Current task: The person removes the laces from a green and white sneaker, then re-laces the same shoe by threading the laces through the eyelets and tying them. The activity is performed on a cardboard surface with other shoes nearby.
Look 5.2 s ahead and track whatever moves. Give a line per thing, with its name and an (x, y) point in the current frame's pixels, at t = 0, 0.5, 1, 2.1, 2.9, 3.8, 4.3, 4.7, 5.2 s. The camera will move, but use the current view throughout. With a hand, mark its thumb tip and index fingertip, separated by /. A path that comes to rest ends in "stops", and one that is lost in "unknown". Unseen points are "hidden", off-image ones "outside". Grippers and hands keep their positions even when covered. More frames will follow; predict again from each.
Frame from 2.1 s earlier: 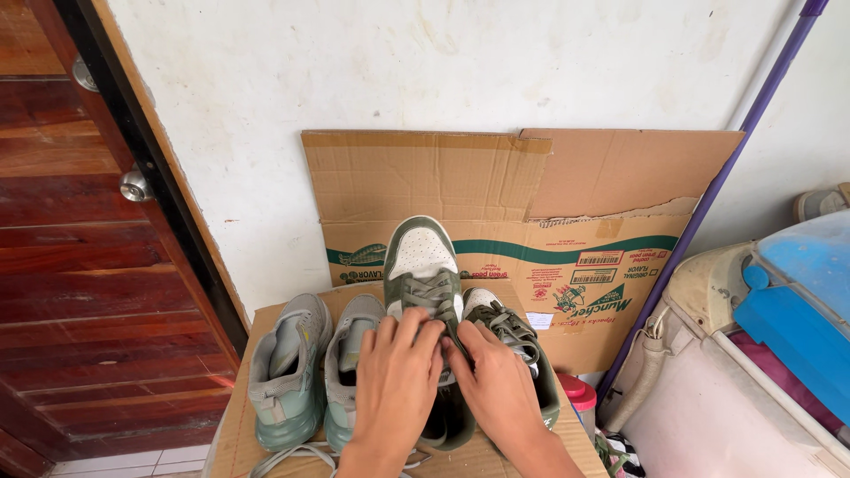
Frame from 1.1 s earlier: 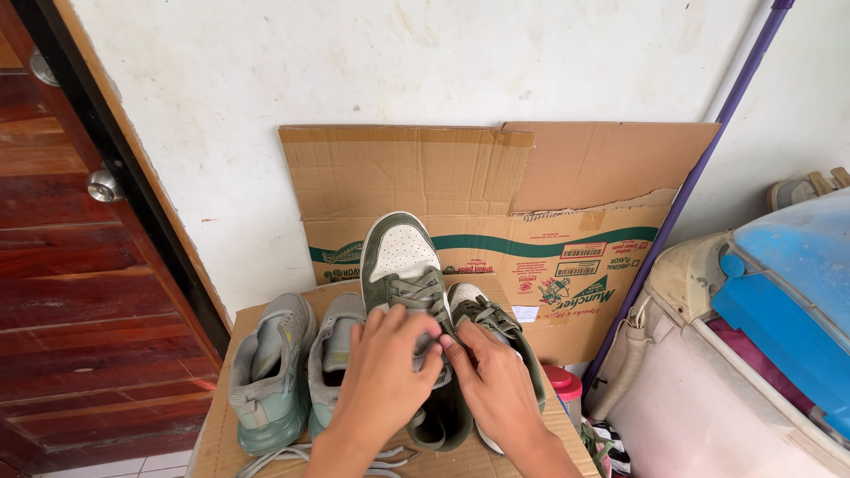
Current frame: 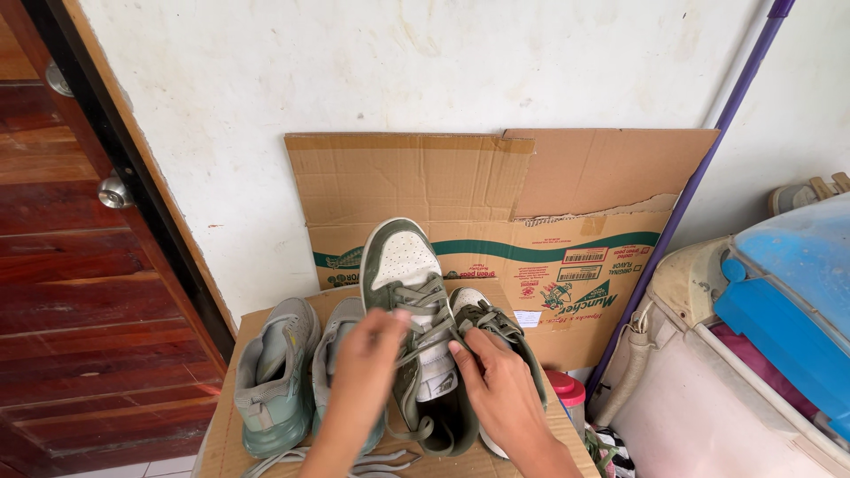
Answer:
olive green shoelace: (420, 313) (426, 299) (425, 313) (431, 311) (434, 306) (433, 303) (437, 310) (428, 304) (441, 311)
left hand: (404, 312)/(401, 339) (438, 354)/(445, 338) (396, 322)/(406, 330) (378, 312)/(392, 316) (433, 368)/(400, 349) (422, 361)/(410, 355) stops
right hand: (456, 344)/(476, 355) (460, 346)/(480, 358) (465, 340)/(484, 352) (468, 345)/(487, 356) (463, 348)/(485, 361) (433, 341)/(434, 328) (498, 311)/(491, 313) (428, 351)/(428, 336) (487, 315)/(490, 315)

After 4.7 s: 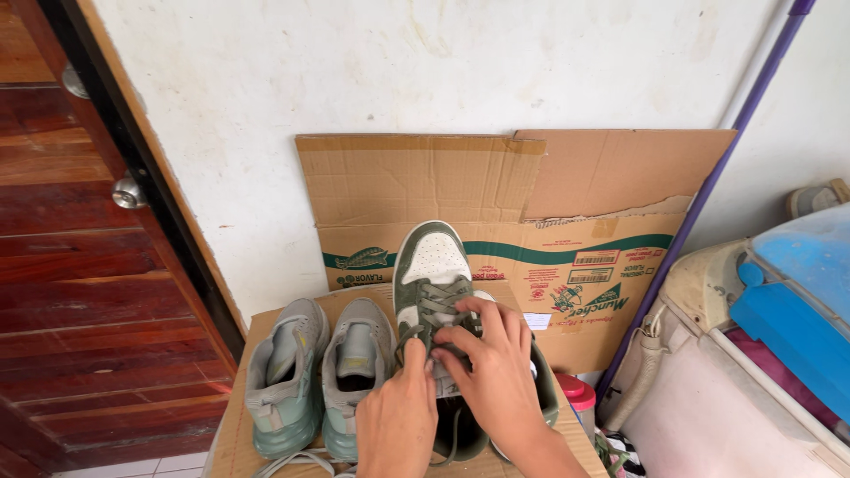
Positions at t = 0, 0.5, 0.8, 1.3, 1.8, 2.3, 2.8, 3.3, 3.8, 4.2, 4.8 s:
olive green shoelace: (441, 307) (454, 314) (457, 315) (435, 308) (448, 313) (439, 308) (432, 309) (429, 304) (444, 304) (443, 306) (452, 309)
left hand: (429, 370)/(417, 356) (434, 369)/(422, 358) (433, 369)/(422, 356) (429, 370)/(417, 359) (430, 371)/(418, 367) (428, 374)/(416, 365) (421, 375)/(409, 370) (421, 372)/(406, 366) (456, 349)/(447, 331) (451, 337)/(446, 330) (434, 347)/(438, 332)
right hand: (441, 354)/(442, 339) (501, 319)/(503, 319) (582, 303)/(578, 306) (444, 353)/(442, 338) (512, 315)/(509, 313) (455, 349)/(454, 334) (498, 318)/(497, 315) (452, 352)/(476, 345) (466, 352)/(484, 356) (483, 352)/(493, 360) (488, 352)/(500, 361)

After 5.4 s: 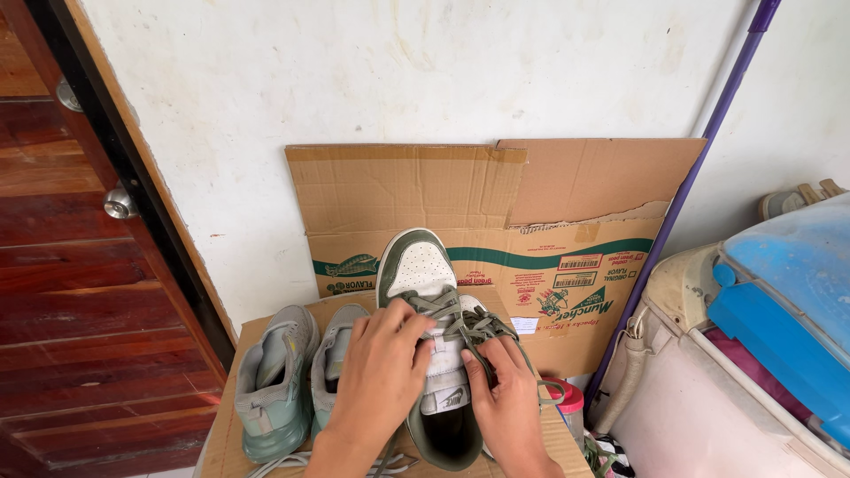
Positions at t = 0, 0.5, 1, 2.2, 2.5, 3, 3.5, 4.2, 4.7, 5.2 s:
green and white sneaker: (429, 341) (426, 343) (424, 345) (417, 346) (420, 347) (413, 348) (418, 345) (426, 346) (417, 347) (427, 347)
olive green shoelace: (434, 311) (426, 313) (428, 310) (423, 313) (424, 312) (412, 315) (416, 316) (437, 313) (415, 319) (427, 320)
left hand: (429, 345)/(428, 330) (381, 315)/(392, 319) (420, 349)/(411, 337) (422, 347)/(415, 335) (404, 354)/(408, 337) (398, 332)/(391, 328) (304, 292)/(314, 296) (414, 347)/(419, 334) (347, 300)/(364, 305) (399, 319)/(405, 331)

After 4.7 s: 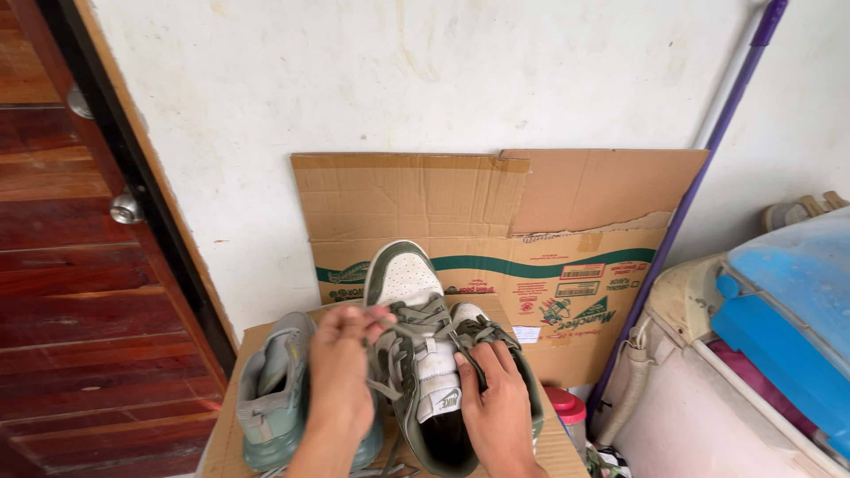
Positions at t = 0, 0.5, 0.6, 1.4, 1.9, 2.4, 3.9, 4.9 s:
olive green shoelace: (417, 324) (429, 325) (433, 318) (424, 327) (426, 317) (422, 317) (425, 315) (419, 322)
left hand: (351, 305)/(367, 309) (402, 324)/(408, 336) (433, 343)/(419, 341) (382, 333)/(389, 337) (427, 359)/(419, 344) (432, 358)/(419, 348) (448, 354)/(437, 351) (443, 361)/(431, 362)
right hand: (463, 358)/(471, 364) (471, 356)/(480, 364) (470, 356)/(481, 364) (465, 354)/(474, 362) (455, 357)/(467, 363) (460, 354)/(470, 335) (458, 357)/(456, 323) (450, 343)/(451, 344)

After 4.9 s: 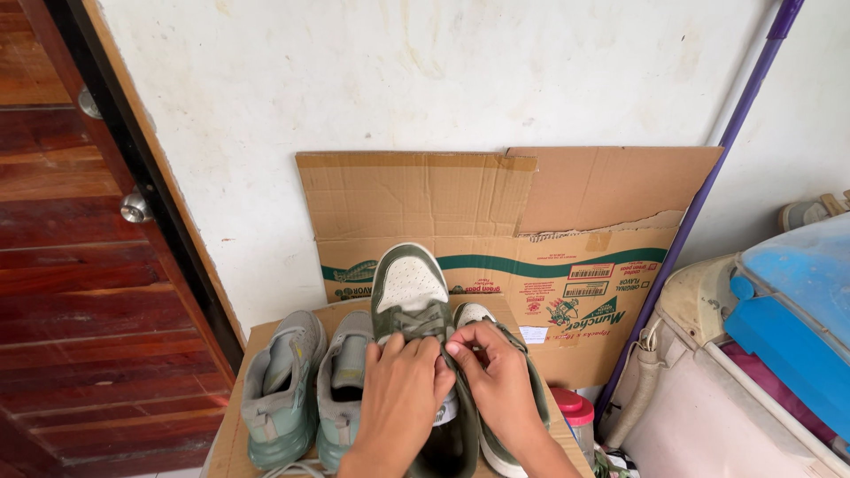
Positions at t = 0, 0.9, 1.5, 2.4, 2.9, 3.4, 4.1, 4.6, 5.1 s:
green and white sneaker: (422, 355) (428, 357) (446, 362) (433, 365) (434, 366) (428, 369) (431, 371) (443, 370) (434, 368)
olive green shoelace: (422, 325) (430, 330) (446, 336) (443, 338) (433, 335) (425, 345) (433, 340) (448, 345) (437, 335)
left hand: (447, 366)/(434, 366) (423, 373)/(418, 358) (345, 318)/(351, 311) (424, 392)/(407, 384) (426, 392)/(410, 381) (416, 394)/(401, 383) (421, 393)/(407, 381) (431, 394)/(417, 382) (430, 403)/(408, 394)
right hand: (454, 347)/(455, 348) (464, 365)/(463, 329) (485, 367)/(476, 348) (489, 337)/(485, 337) (436, 374)/(431, 361) (463, 351)/(449, 328) (457, 355)/(457, 348) (482, 353)/(477, 333) (442, 388)/(446, 366)

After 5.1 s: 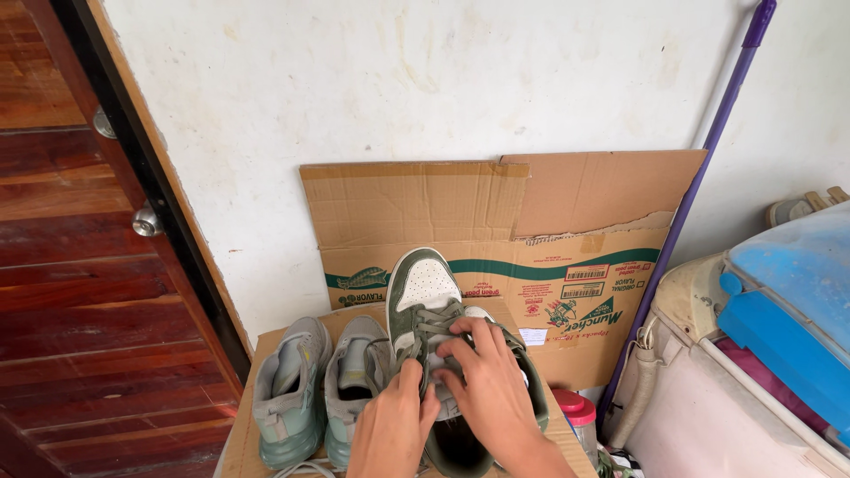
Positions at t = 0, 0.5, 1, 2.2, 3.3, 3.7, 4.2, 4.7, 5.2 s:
olive green shoelace: (437, 327) (451, 333) (448, 341) (426, 336) (447, 336) stops
left hand: (433, 391)/(413, 383) (443, 397)/(427, 383) (423, 402)/(409, 391) (408, 395)/(393, 387) (426, 403)/(413, 391) (417, 400)/(405, 392) (421, 400)/(411, 383) stops
right hand: (443, 375)/(446, 354) (453, 368)/(455, 357) (544, 318)/(539, 317) (501, 327)/(521, 306) (484, 331)/(470, 316) (494, 307)/(490, 313) (512, 339)/(504, 345) (545, 316)/(546, 303) (538, 310)/(533, 307)

